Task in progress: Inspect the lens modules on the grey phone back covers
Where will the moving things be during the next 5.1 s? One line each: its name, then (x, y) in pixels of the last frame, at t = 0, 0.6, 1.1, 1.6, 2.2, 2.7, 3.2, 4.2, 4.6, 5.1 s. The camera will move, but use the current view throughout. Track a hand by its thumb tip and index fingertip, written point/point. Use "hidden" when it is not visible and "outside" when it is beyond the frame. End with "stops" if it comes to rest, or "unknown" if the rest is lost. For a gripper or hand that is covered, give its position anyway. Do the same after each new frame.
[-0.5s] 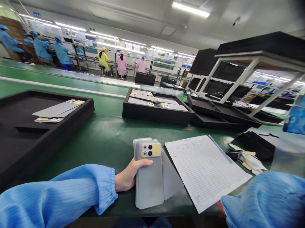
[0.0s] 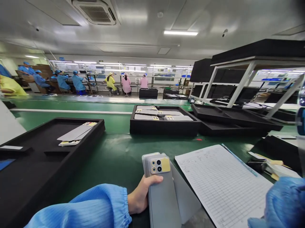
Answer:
thick stack of grey phone back covers: (161, 193) (160, 192) (156, 182) (157, 184) (161, 186) (160, 187) (160, 188) (160, 189) (160, 188) (159, 186)
smaller stack of grey phone back covers: (184, 193) (181, 194) (176, 180) (178, 174) (178, 185) (178, 186) (179, 187) (182, 186) (182, 188) (184, 162)
left hand: (161, 178)/(166, 174) (162, 180)/(167, 175) (158, 170)/(164, 168) (159, 170)/(164, 166) (163, 177)/(168, 167) (161, 177)/(168, 170) (153, 178)/(167, 175) (165, 191)/(174, 178) (159, 165)/(166, 169) (157, 168)/(164, 169)

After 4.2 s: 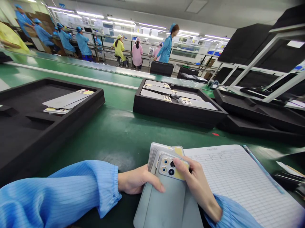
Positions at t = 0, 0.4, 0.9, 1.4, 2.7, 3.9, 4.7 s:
thick stack of grey phone back covers: (160, 189) (159, 184) (158, 181) (160, 182) (157, 179) (160, 190) (161, 192)
smaller stack of grey phone back covers: (190, 194) (187, 193) (195, 161) (189, 186) (190, 173) (187, 196) (188, 198)
left hand: (165, 194)/(180, 178) (162, 158)/(169, 163) (159, 160)/(167, 162) (162, 166)/(171, 159) (156, 169)/(175, 169) (170, 177)/(176, 165) (172, 183)/(178, 168)
right hand: (173, 159)/(166, 161) (170, 159)/(169, 168) (202, 140)/(199, 133) (183, 155)/(172, 151) (190, 150)/(187, 138) (166, 166)/(166, 161) (166, 164)/(165, 163)

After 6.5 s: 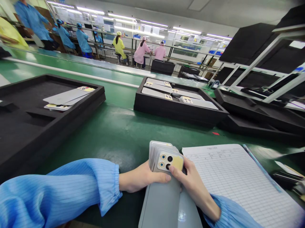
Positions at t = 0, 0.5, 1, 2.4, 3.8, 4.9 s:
left hand: (173, 180)/(177, 163) (171, 183)/(179, 170) (170, 181)/(179, 170) (163, 174)/(176, 171) (173, 181)/(179, 165) (171, 184)/(178, 167)

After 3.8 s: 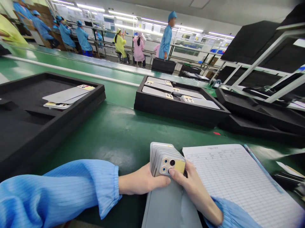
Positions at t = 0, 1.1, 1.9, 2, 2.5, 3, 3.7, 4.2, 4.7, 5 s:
thick stack of grey phone back covers: (163, 191) (163, 191) (162, 189) (162, 190) (161, 189) (162, 193) (162, 187) (158, 183) (158, 177) (158, 184)
smaller stack of grey phone back covers: (188, 198) (189, 199) (189, 200) (189, 200) (189, 200) (189, 201) (187, 196) (189, 195) (194, 170) (193, 167)
left hand: (173, 181)/(180, 165) (171, 184)/(178, 167) (170, 186)/(179, 172) (169, 186)/(179, 172) (168, 183)/(179, 172) (174, 189)/(185, 174) (172, 178)/(180, 169) (163, 161)/(171, 166) (161, 161)/(173, 165) (166, 174)/(179, 170)
right hand: (169, 167)/(164, 160) (168, 169)/(163, 155) (167, 170)/(163, 156) (167, 170)/(164, 156) (168, 169)/(164, 156) (165, 168)/(164, 162) (172, 158)/(162, 157) (175, 152)/(165, 151) (202, 141)/(196, 136) (199, 142)/(194, 136)

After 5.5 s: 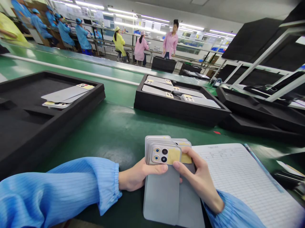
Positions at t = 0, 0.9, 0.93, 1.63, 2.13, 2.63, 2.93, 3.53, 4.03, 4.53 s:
thick stack of grey phone back covers: (162, 181) (160, 179) (160, 179) (156, 177) (157, 177) (158, 178) (158, 181) (159, 182) (156, 180) (158, 177)
smaller stack of grey phone back covers: (189, 184) (191, 186) (192, 186) (187, 176) (195, 167) (187, 181) (188, 183) (188, 185) (191, 184) (195, 168)
left hand: (168, 168)/(178, 159) (157, 170)/(172, 166) (157, 171)/(172, 166) (159, 164)/(169, 163) (160, 164)/(176, 169) (161, 167)/(176, 167) (163, 170)/(176, 166) (162, 154)/(177, 162) (166, 162)/(173, 155) (163, 166)/(174, 163)
right hand: (175, 159)/(177, 157) (174, 160)/(178, 156) (174, 160)/(178, 156) (187, 151)/(186, 145) (205, 142)/(207, 131) (182, 152)/(175, 151) (180, 156)/(175, 155) (172, 162)/(175, 159) (174, 159)/(175, 153) (204, 142)/(201, 134)

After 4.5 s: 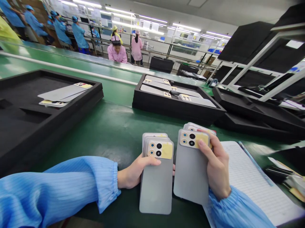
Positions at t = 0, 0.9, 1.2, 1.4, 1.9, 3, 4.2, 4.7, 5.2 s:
thick stack of grey phone back covers: (156, 174) (161, 184) (162, 184) (162, 183) (161, 182) (158, 174) (158, 175) (160, 177) (159, 181)
smaller stack of grey phone back covers: (192, 164) (183, 183) (184, 183) (185, 183) (185, 183) (189, 165) (185, 184) (187, 184) (189, 185)
left hand: (161, 163)/(172, 161) (171, 171)/(178, 159) (172, 174)/(183, 166) (172, 174)/(182, 166) (171, 172)/(177, 158) (159, 147)/(168, 155) (163, 153)/(163, 141) (162, 158)/(168, 147) (168, 164)/(172, 149)
right hand: (200, 139)/(197, 132) (164, 160)/(174, 153) (172, 151)/(176, 156) (172, 152)/(177, 156) (166, 158)/(175, 154) (195, 137)/(197, 130) (167, 157)/(169, 157) (169, 157)/(170, 156) (168, 155)/(167, 150)

